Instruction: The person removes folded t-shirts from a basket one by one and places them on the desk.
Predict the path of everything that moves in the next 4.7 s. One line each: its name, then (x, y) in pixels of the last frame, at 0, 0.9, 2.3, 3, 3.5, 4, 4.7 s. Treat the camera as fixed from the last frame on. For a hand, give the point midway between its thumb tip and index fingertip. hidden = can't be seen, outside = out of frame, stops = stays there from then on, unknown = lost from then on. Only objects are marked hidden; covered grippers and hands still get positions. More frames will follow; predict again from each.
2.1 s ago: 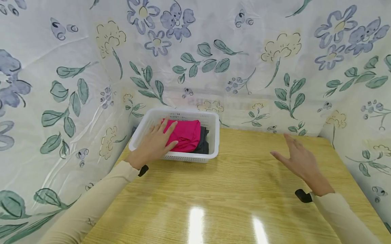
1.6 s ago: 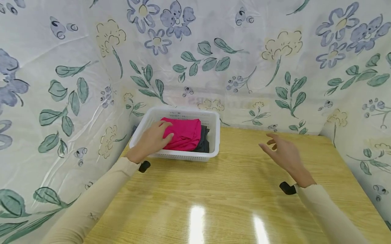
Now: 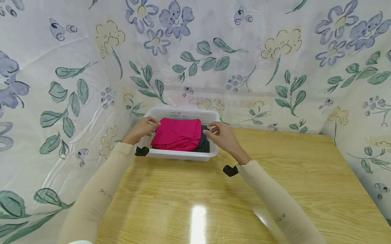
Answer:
folded pink t-shirt: (178, 134) (177, 134) (175, 134) (176, 131) (177, 130) (181, 128) (195, 127)
left hand: (150, 124) (153, 124) (157, 131) (156, 127) (156, 126) (161, 124) (173, 123)
right hand: (196, 129) (184, 127) (176, 131) (177, 128) (178, 126) (185, 123) (197, 122)

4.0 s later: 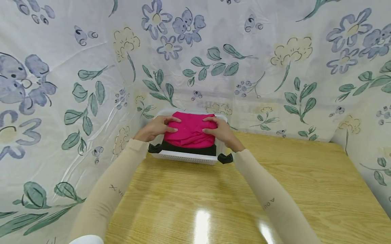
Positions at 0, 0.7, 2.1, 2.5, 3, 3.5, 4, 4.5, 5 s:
folded pink t-shirt: (190, 130) (203, 129) (238, 130) (248, 131) (259, 133) (261, 137) (255, 142) (252, 144) (253, 144)
left hand: (170, 126) (182, 125) (214, 127) (223, 127) (234, 129) (237, 134) (234, 137) (229, 140) (229, 144)
right hand: (193, 125) (205, 125) (239, 126) (248, 126) (258, 129) (258, 133) (252, 136) (249, 139) (249, 140)

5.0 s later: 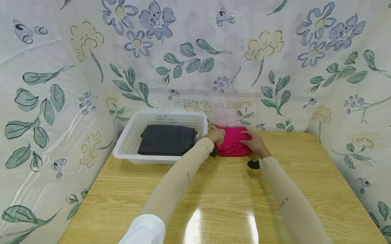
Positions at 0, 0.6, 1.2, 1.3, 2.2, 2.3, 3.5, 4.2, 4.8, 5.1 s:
left hand: (210, 143) (216, 139) (214, 131) (213, 131) (190, 130) (185, 130) (146, 124) (139, 132) (142, 134) (142, 134)
right hand: (230, 136) (234, 134) (229, 130) (227, 129) (209, 127) (205, 127) (175, 133) (170, 135) (172, 135) (174, 134)

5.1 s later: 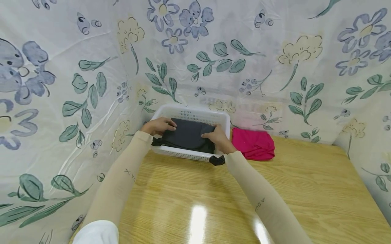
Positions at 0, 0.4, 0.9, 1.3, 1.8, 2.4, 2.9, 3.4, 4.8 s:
folded dark gray t-shirt: (189, 134) (188, 135) (188, 134) (188, 134) (189, 134) (190, 130) (193, 128) (196, 126) (229, 124)
left hand: (167, 127) (168, 130) (167, 131) (167, 131) (167, 129) (166, 125) (168, 123) (172, 121) (201, 118)
right hand: (197, 130) (189, 134) (188, 129) (190, 130) (190, 129) (193, 125) (197, 123) (202, 121) (236, 120)

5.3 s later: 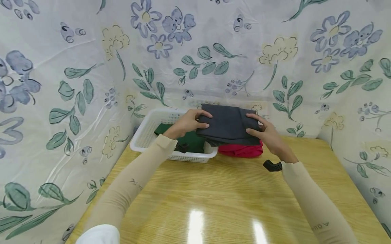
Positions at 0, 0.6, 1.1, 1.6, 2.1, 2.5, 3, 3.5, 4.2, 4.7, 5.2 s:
folded dark gray t-shirt: (228, 125) (244, 129) (257, 131) (272, 137) (285, 141) (289, 145) (291, 150) (289, 151) stops
left hand: (201, 121) (216, 125) (228, 127) (242, 133) (255, 138) (261, 143) (262, 145) (260, 146) (258, 144) (253, 134) (240, 126)
right hand: (236, 122) (251, 127) (263, 129) (277, 135) (290, 140) (294, 143) (295, 147) (294, 148) (295, 146) (288, 135) (266, 125)

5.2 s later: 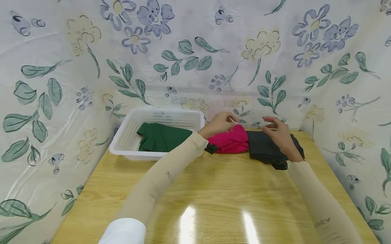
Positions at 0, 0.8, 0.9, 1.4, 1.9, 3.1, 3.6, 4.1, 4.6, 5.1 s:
folded green t-shirt: (164, 138) (164, 138) (164, 138) (164, 138) (164, 138) (161, 138) (161, 138) (162, 138) (162, 136) (163, 129)
left hand: (226, 123) (189, 121) (184, 120) (164, 119) (148, 121) (141, 132) (141, 131) (144, 132) (144, 131) (143, 123)
right hand: (251, 122) (207, 123) (202, 124) (184, 130) (171, 134) (166, 139) (166, 138) (164, 138) (163, 135) (167, 127)

